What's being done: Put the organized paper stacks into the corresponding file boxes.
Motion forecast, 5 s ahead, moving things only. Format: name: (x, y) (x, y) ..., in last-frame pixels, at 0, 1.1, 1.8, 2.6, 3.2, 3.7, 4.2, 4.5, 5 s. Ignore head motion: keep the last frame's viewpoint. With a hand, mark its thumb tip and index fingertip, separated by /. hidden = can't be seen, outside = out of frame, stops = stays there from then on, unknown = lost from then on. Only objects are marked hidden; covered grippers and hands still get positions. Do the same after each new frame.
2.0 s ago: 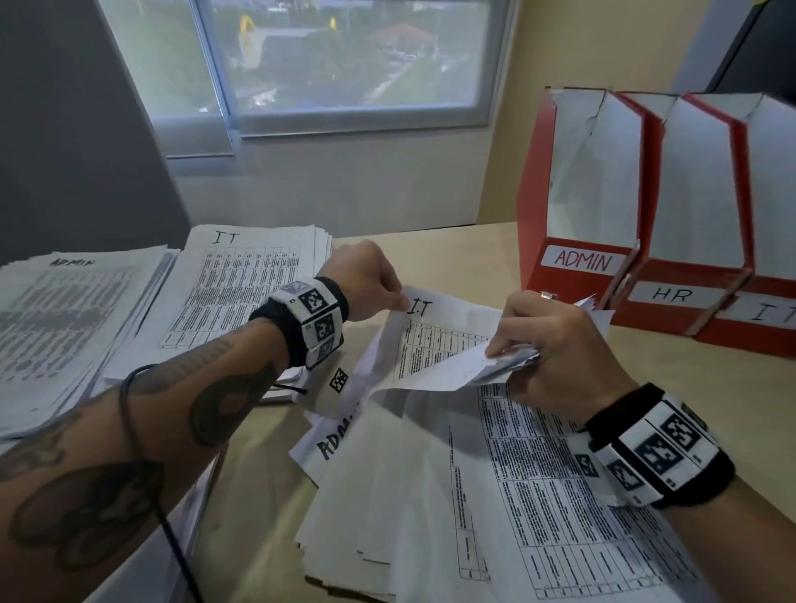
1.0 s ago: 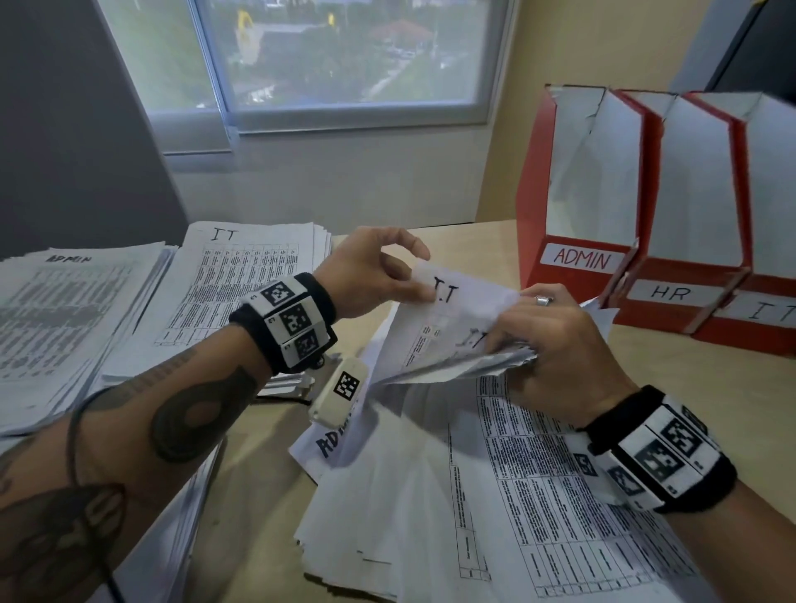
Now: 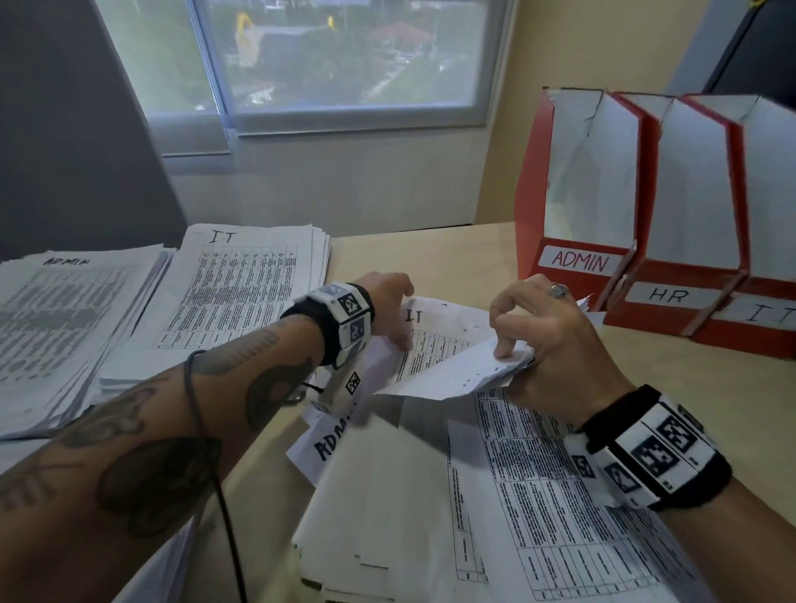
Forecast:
paper stack marked I.T: (522, 460) (525, 466) (523, 439) (522, 248) (504, 239) (521, 175) (513, 204) (489, 255) (221, 238)
paper stack marked H.R: hidden (432, 341) (438, 389) (453, 500) stops
left hand: (417, 348)/(408, 294) (418, 327)/(401, 308) (460, 331)/(424, 341) (449, 237)/(420, 221) (444, 244)/(407, 271) (440, 186)/(432, 204) (438, 214)/(422, 257) (428, 301)/(415, 311) (185, 259)/(167, 276)
right hand: (497, 381)/(507, 355) (492, 374)/(483, 318) (489, 291)/(508, 253) (577, 244)/(613, 202) (580, 240)/(600, 221) (605, 203)/(615, 156) (574, 219)/(579, 182) (549, 291)/(554, 257) (520, 379)/(524, 361)

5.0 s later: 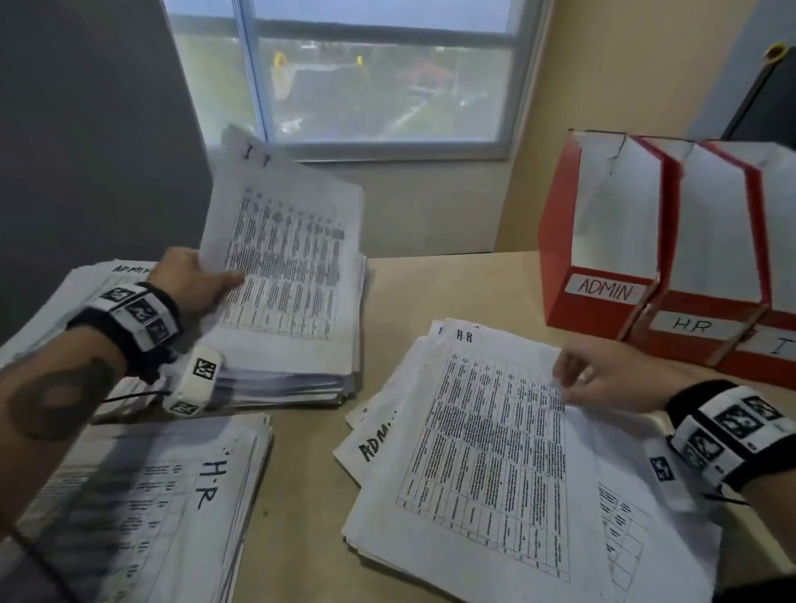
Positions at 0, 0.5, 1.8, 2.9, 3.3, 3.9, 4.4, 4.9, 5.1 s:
paper stack marked I.T: (284, 255) (288, 318) (297, 308) stops
paper stack marked H.R: (485, 454) (485, 454) (553, 502) (557, 499) (546, 499) (557, 498) (556, 502) (539, 493) (537, 490)
left hand: (245, 272)/(228, 287) (257, 334)/(203, 287) (442, 342)/(436, 342) (442, 329)/(449, 332) (457, 324)/(455, 321) (439, 383)/(430, 352) (427, 361)/(412, 343) (426, 355)/(412, 336) (454, 347)/(457, 339)
right hand: (552, 399)/(555, 382) (534, 423)/(528, 368) (548, 410)/(539, 387) (539, 403)/(542, 397) (524, 397)/(525, 392) (564, 376)/(545, 355) (539, 398)/(534, 390) (502, 392)/(491, 377) (494, 389)/(488, 376)

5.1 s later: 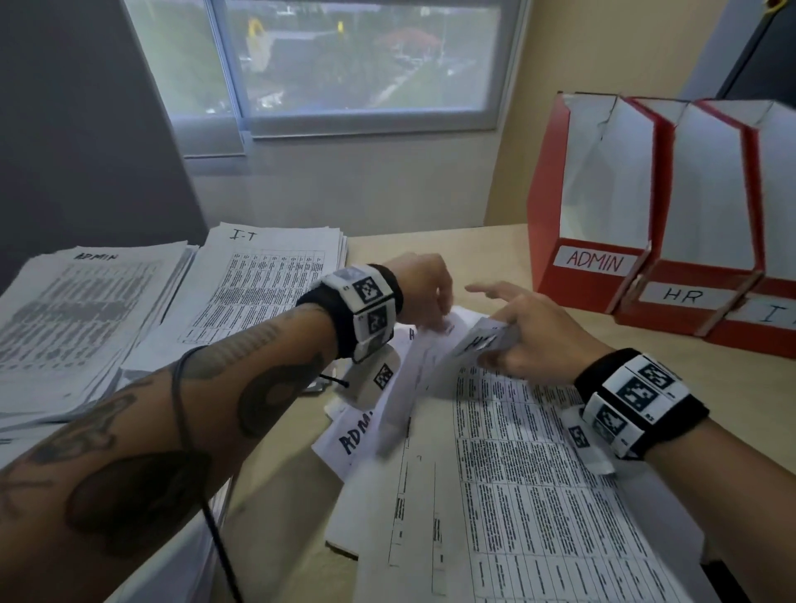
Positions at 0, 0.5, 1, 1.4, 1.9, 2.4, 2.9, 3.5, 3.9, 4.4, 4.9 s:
paper stack marked H.R: (522, 466) (546, 478) (549, 482) (553, 477) (543, 477) (528, 463) (546, 463) (533, 374) (536, 175) (510, 249) (525, 230)
left hand: (438, 324)/(440, 315) (437, 371)/(431, 336) (487, 287)/(466, 295) (438, 349)/(437, 302) (443, 292)/(437, 279) (498, 307)/(492, 296) (442, 328)/(436, 307) (513, 275)/(500, 252) (466, 107)/(445, 105) (454, 238)/(433, 239) (464, 237)/(447, 252)
right hand: (479, 366)/(472, 353) (532, 367)/(519, 342) (533, 364)/(526, 342) (543, 373)/(555, 369) (514, 374)/(519, 367) (514, 351)/(522, 342) (541, 367)/(544, 355) (538, 266)/(551, 234) (655, 113)/(684, 103) (571, 241)/(582, 220) (579, 243)/(586, 219)

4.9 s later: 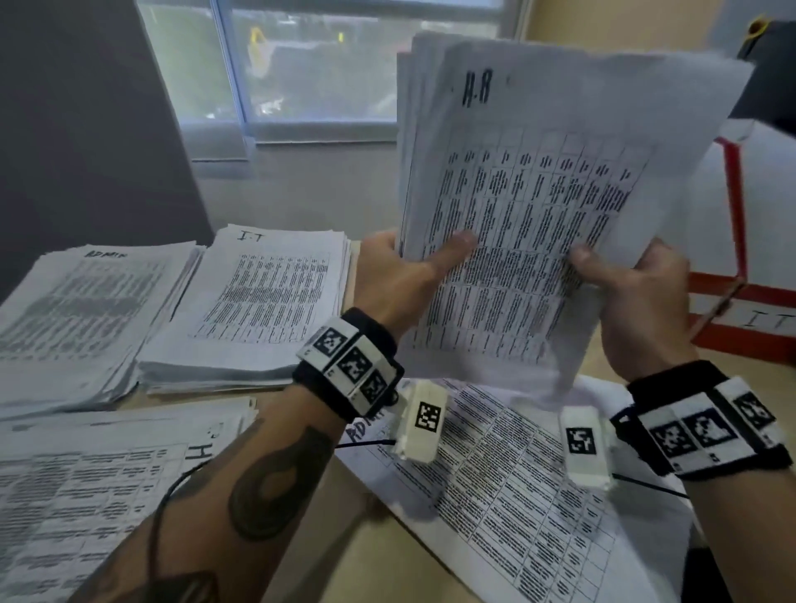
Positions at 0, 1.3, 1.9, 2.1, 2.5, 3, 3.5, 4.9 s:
paper stack marked H.R: (529, 230) outside (173, 535) stops
paper stack marked ADMIN: (510, 491) (510, 491) (510, 491) (510, 491) (509, 455) (548, 407) (562, 401) (562, 408)
left hand: (470, 239)/(454, 253) (16, 500)/outside (175, 435)/(165, 387) (336, 443)/(321, 393) (393, 391)/(409, 348) (416, 394)/(392, 335) (447, 318)/(444, 306) (405, 327)/(403, 325)
right hand: (575, 247)/(582, 225) (506, 410)/(514, 376) (461, 437)/(499, 383) (475, 427)/(490, 374) (494, 406)/(521, 368) (581, 362)/(575, 351) (601, 338)/(596, 325) (600, 344)/(584, 322)

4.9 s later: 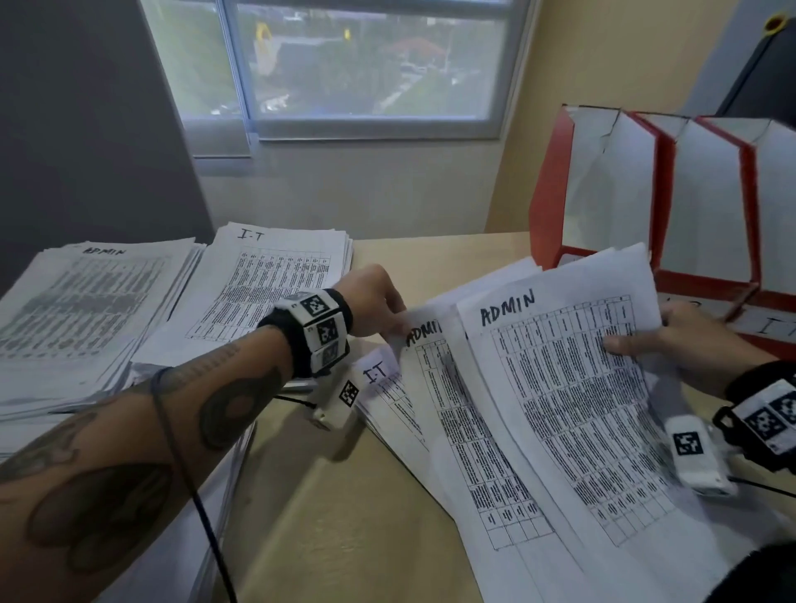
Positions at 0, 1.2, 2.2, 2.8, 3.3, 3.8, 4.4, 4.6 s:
paper stack marked ADMIN: (566, 416) (554, 408) (559, 376) (538, 176) (502, 256) (523, 239) (359, 157) (133, 181)
left hand: (405, 329)/(403, 328) (424, 333)/(400, 332) (471, 225)/(482, 224) (476, 203)/(455, 185) (452, 249)/(439, 239) (458, 276)/(445, 287) (317, 198)/(307, 213) (102, 212)/(74, 227)
right hand: (606, 351)/(589, 327) (581, 341)/(580, 317) (579, 306)/(564, 292) (621, 142)/(654, 117) (571, 237)/(580, 216) (571, 261)/(584, 224) (481, 315)/(502, 292) (459, 396)/(485, 348)

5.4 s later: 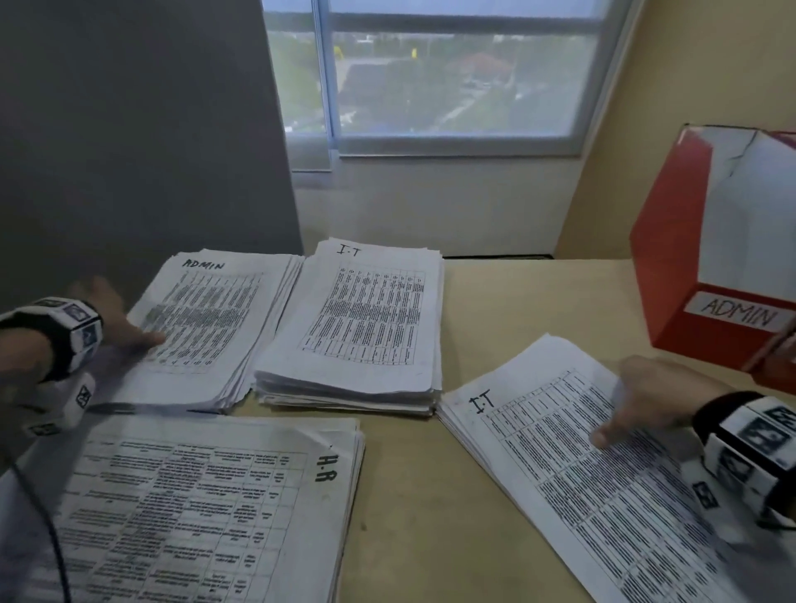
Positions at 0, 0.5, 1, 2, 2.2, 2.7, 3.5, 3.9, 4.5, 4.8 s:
paper stack marked ADMIN: (199, 323) (239, 317) stops
thinner paper stack marked I.T: (603, 479) (640, 460) (795, 412) (689, 459) (677, 459) (658, 433) (681, 469) (685, 436) (716, 440) (711, 435)
left hand: (170, 338)/(88, 294) (400, 269)/(368, 231) (563, 334)/(549, 334) (533, 373)/(517, 354) (521, 373)/(493, 338) (520, 371)/(525, 331) (525, 401)/(510, 364) (533, 352)/(525, 337) (549, 344)/(525, 319) (542, 352)/(530, 303)
right hand: (582, 452)/(632, 420) (615, 408)/(609, 385) (666, 352)/(672, 325) (615, 477)/(567, 397) (612, 448)/(606, 417) (576, 367)/(592, 350) (580, 403)/(583, 385) (593, 358)/(597, 353) (589, 382)/(594, 376) (622, 379)/(624, 352)

